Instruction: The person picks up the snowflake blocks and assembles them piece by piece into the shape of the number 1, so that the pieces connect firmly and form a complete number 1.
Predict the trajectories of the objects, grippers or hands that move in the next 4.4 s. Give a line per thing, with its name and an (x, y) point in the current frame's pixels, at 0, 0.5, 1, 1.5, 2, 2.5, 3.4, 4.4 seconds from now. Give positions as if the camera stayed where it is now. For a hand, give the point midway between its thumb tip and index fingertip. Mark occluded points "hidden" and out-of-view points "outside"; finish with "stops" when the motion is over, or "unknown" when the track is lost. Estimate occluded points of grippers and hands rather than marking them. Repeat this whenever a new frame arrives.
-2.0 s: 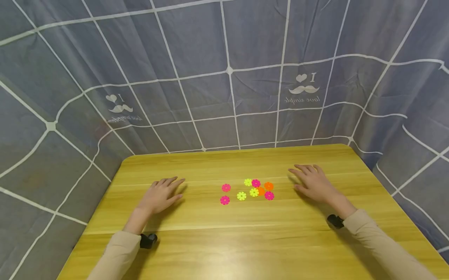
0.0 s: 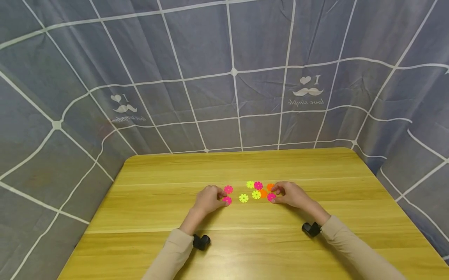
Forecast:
magenta snowflake block: (228, 201) (228, 200) (227, 200) (228, 200) (229, 199) (234, 192) (243, 184) (244, 183)
magenta snowflake block: (272, 198) (272, 197) (273, 200) (274, 200) (274, 199) (264, 190) (252, 179) (250, 179)
left hand: (225, 201) (225, 201) (225, 202) (225, 201) (226, 199) (232, 192) (242, 183) (242, 180)
right hand: (270, 198) (269, 198) (271, 199) (272, 202) (272, 199) (261, 189) (250, 176) (248, 176)

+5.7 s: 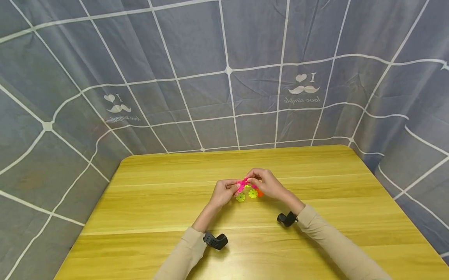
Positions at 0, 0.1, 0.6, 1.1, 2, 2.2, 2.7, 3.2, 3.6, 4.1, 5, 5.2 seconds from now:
magenta snowflake block: (241, 187) (240, 187) (241, 187) (243, 187) (237, 185) (237, 185) (230, 183) (228, 187) (229, 188) stops
magenta snowflake block: (246, 182) (245, 182) (245, 183) (246, 182) (240, 178) (238, 179) (235, 178) (232, 183) stops
magenta snowflake block: (254, 185) (254, 185) (254, 185) (254, 185) (254, 185) (254, 185) (254, 185) (255, 183) (255, 183) (255, 179) (247, 176) (244, 175)
left hand: (238, 184) (239, 184) (238, 184) (241, 184) (235, 179) (234, 179) (232, 179) (228, 180) (229, 182) stops

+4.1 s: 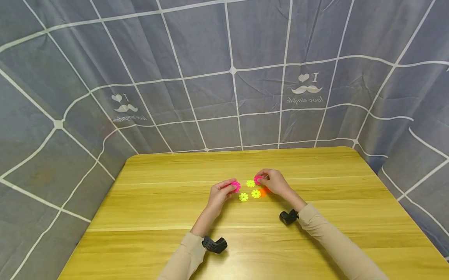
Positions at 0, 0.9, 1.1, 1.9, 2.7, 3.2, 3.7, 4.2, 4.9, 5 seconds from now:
magenta snowflake block: (258, 179) (250, 176) (248, 174) (245, 175) (244, 177) (244, 178) (244, 178) (245, 179) (243, 182) (242, 182)
right hand: (255, 179) (247, 174) (246, 173) (242, 174) stops

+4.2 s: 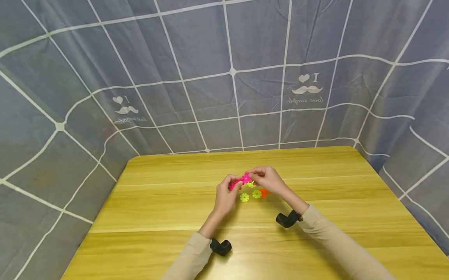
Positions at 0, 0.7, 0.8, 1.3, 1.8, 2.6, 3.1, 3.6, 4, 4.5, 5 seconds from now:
magenta snowflake block: (232, 187) (232, 189) (232, 189) (219, 189) (203, 186) (206, 186) (206, 187) (209, 187) hidden hidden hidden
magenta snowflake block: (239, 182) (238, 186) (237, 185) (224, 184) (207, 183) (211, 183) (212, 183) (215, 183) (216, 184) (221, 187) (227, 193)
magenta snowflake block: (246, 178) (245, 182) (244, 182) (229, 180) (213, 178) (216, 179) (218, 179) (221, 179) (222, 179) (227, 182) (230, 182)
pink snowflake block: hidden hidden hidden (229, 190) (229, 190) (229, 189) (229, 189) (231, 188) (235, 185) (241, 180) (242, 176)
left hand: (240, 181) (242, 185) (240, 185) (226, 184) (210, 181) (213, 182) (216, 181) (219, 182) (221, 182) (226, 183) (229, 184)
right hand: (246, 175) (245, 178) (245, 176) (241, 180) (232, 182) (226, 189) (227, 190) (230, 188) (233, 184) (239, 179) (240, 174)

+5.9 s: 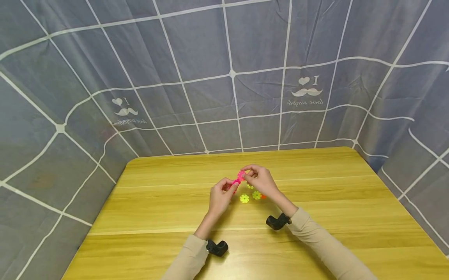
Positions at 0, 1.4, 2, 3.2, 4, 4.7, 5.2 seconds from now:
right hand: (240, 173) (244, 176) (244, 178) (246, 177) (265, 183) (267, 190) (269, 190)

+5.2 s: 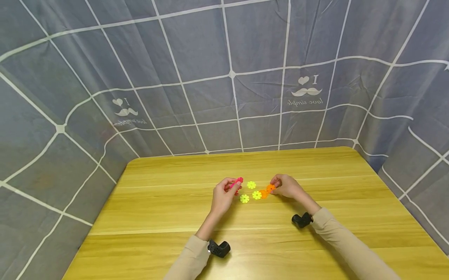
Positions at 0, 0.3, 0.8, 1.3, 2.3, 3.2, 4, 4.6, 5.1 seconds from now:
magenta snowflake block: (229, 188) (231, 189) (237, 196) (238, 199) hidden hidden hidden hidden hidden
magenta snowflake block: (234, 184) (235, 185) (238, 190) (239, 192) (241, 195) (234, 192) stops
pink snowflake block: (240, 180) (240, 181) (241, 182) (242, 183) (244, 186) (242, 185) (238, 187) stops
orange snowflake block: (271, 188) (271, 187) (266, 180) (259, 177) (249, 180) (246, 180) (245, 183) stops
right hand: (269, 189) (269, 187) (264, 180) (256, 176) (246, 178) (244, 178) (244, 179) (250, 180) (260, 185)

